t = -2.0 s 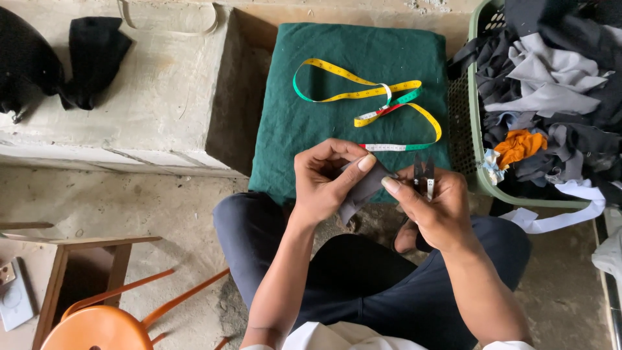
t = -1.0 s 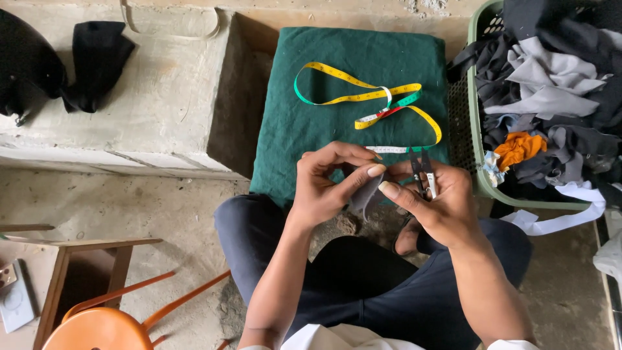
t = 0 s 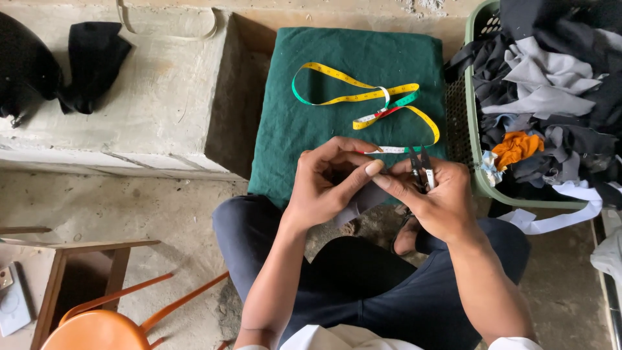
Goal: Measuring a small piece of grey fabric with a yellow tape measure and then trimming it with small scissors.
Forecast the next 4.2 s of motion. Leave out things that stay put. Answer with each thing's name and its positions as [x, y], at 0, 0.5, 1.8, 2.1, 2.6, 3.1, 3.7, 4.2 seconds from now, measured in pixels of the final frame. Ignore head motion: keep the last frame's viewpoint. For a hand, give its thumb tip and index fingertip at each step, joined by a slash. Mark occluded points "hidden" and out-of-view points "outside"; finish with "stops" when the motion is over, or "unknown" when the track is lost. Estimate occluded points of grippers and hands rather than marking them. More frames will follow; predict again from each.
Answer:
small grey fabric piece: [365, 196] [356, 184] [363, 178] [359, 182] [368, 181] [366, 176] [369, 186] [375, 196]
small black thread scissors: [423, 171] [427, 165] [418, 203] [401, 206] [437, 190] [431, 193] [431, 193] [434, 200]
left hand: [379, 166]/[378, 150] [382, 195]/[369, 173] [366, 179]/[362, 166] [365, 186]/[358, 172] [371, 187]/[368, 172] [378, 188]/[374, 161] [380, 182]/[371, 171] [380, 183]/[379, 180]
right hand: [373, 177]/[387, 175] [382, 174]/[395, 169] [432, 190]/[389, 193] [418, 203]/[382, 202] [415, 194]/[404, 189] [390, 189]/[399, 193] [392, 191]/[399, 192] [397, 189]/[396, 192]

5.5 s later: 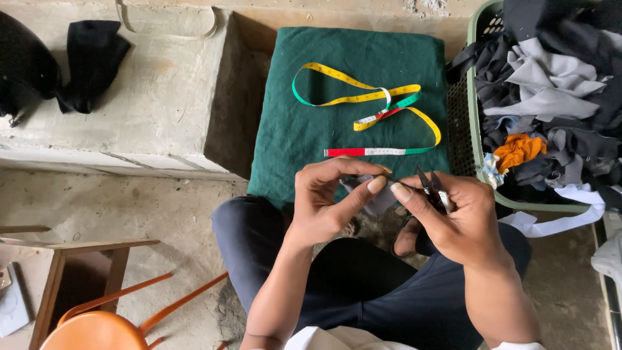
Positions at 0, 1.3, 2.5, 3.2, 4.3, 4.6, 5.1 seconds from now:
small black thread scissors: [434, 192] [427, 210] [422, 206] [424, 195] [422, 195] stops
left hand: [382, 184]/[382, 167] [383, 196]/[376, 190] [388, 197]/[383, 183] [385, 191]/[379, 178] [397, 205]/[384, 186] [399, 212]/[387, 192] [396, 212]/[385, 190]
right hand: [397, 190]/[400, 192] [434, 215]/[419, 225] [430, 210]/[426, 234] [431, 200]/[421, 213] [431, 203]/[423, 205] [430, 202]/[429, 220] [427, 205]/[428, 223]

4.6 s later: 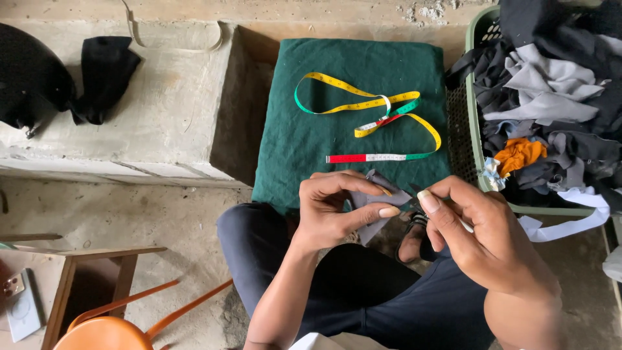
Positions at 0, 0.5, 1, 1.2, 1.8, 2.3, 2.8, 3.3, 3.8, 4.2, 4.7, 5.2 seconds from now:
left hand: [395, 214]/[382, 195] [392, 214]/[381, 193] [403, 225]/[389, 180] [408, 215]/[390, 180] [404, 206]/[395, 185] [375, 184]/[382, 186] [375, 190]/[382, 180] [390, 201]/[378, 198] [390, 205]/[367, 150] [389, 207]/[386, 166] [390, 202]/[392, 174] [393, 201]/[396, 170]
right hand: [425, 204]/[425, 222] [422, 208]/[424, 225] [423, 205]/[423, 222] [423, 203]/[425, 224] [424, 203]/[425, 219] [421, 206]/[423, 226] [419, 201]/[419, 220] [417, 204]/[422, 227] [428, 195]/[438, 234] [412, 201]/[408, 239] [409, 204]/[405, 225] [413, 205]/[410, 215]

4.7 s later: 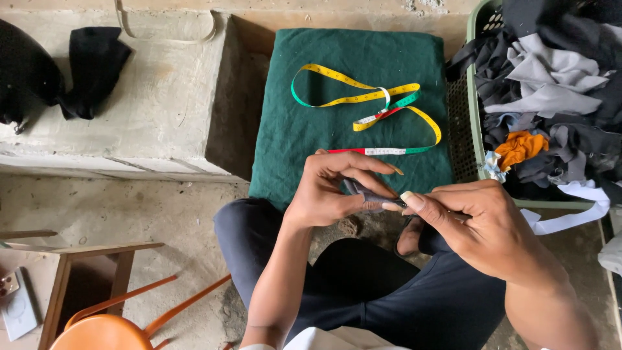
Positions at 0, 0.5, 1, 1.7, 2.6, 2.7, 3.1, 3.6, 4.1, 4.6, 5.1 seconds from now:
left hand: [390, 201]/[391, 172] [393, 201]/[396, 168] [395, 203]/[398, 171] [392, 207]/[402, 169] [394, 202]/[406, 169] [395, 201]/[406, 168] [390, 194]/[404, 166] [390, 194]/[404, 166] [396, 201]/[404, 162] stops
right hand: [410, 204]/[405, 225] [414, 204]/[410, 213] [414, 203]/[412, 213] [416, 200]/[404, 239] [414, 201]/[419, 229] [413, 201]/[421, 229] [419, 197]/[429, 240] [413, 196]/[462, 228] [414, 193]/[459, 229] [414, 192]/[458, 230] [411, 184]/[452, 218]

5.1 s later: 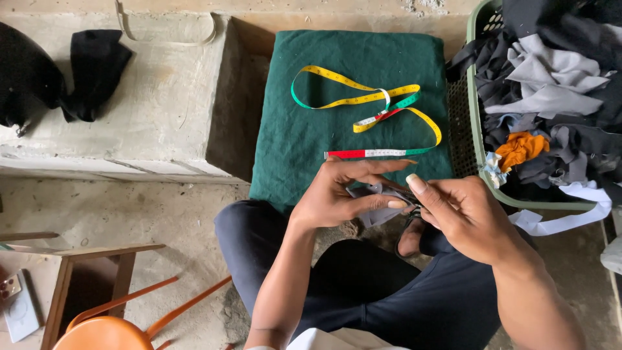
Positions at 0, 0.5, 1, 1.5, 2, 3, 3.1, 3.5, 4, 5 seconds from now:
small grey fabric piece: [376, 199] [377, 199] [379, 199] [379, 198] [382, 202] [385, 210] [385, 210] [386, 211] [388, 213] [384, 206]
small black thread scissors: [415, 201] [409, 199] [426, 202] [426, 200] [424, 199] [433, 208] [433, 207] [433, 206] [432, 206] [439, 205]
left hand: [398, 206]/[409, 165] [394, 199]/[406, 172] [393, 198]/[405, 183] [396, 201]/[407, 165] [392, 197]/[395, 190] [389, 204]/[398, 196] [390, 204]/[398, 196] [392, 205]/[403, 195] [393, 207]/[404, 197] [389, 193]/[396, 183]
right hand: [411, 187]/[453, 220] [409, 193]/[411, 220] [407, 196]/[408, 215] [409, 195]/[412, 219] [410, 194]/[414, 220] [410, 204]/[408, 222] [411, 203]/[411, 222] [413, 201]/[416, 226] [411, 199]/[416, 224] [404, 203]/[410, 209]

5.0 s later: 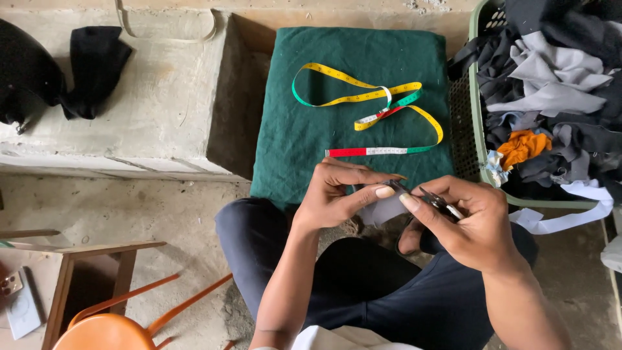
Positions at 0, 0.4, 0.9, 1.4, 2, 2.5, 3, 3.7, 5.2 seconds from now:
small grey fabric piece: [385, 204] [391, 209] [392, 187] [375, 206] [375, 206] [368, 197] [376, 198] [373, 200] [372, 193]
small black thread scissors: [440, 204] [445, 202] [447, 182] [428, 199] [432, 185] [429, 175] [408, 202] [407, 198] [402, 185]
left hand: [391, 192]/[398, 182] [387, 192]/[397, 180] [387, 186]/[393, 165] [387, 185]/[396, 167] [388, 197]/[393, 184] [383, 187]/[392, 182] [385, 188]/[395, 174] [385, 192]/[395, 169] [388, 179]/[397, 158]
right hand: [406, 202]/[411, 207] [416, 202]/[422, 208] [429, 169]/[415, 177] [393, 209]/[390, 183] [407, 185]/[403, 199] [429, 179]/[407, 169] [415, 193]/[412, 235] [413, 185]/[414, 232] [401, 170]/[412, 220]

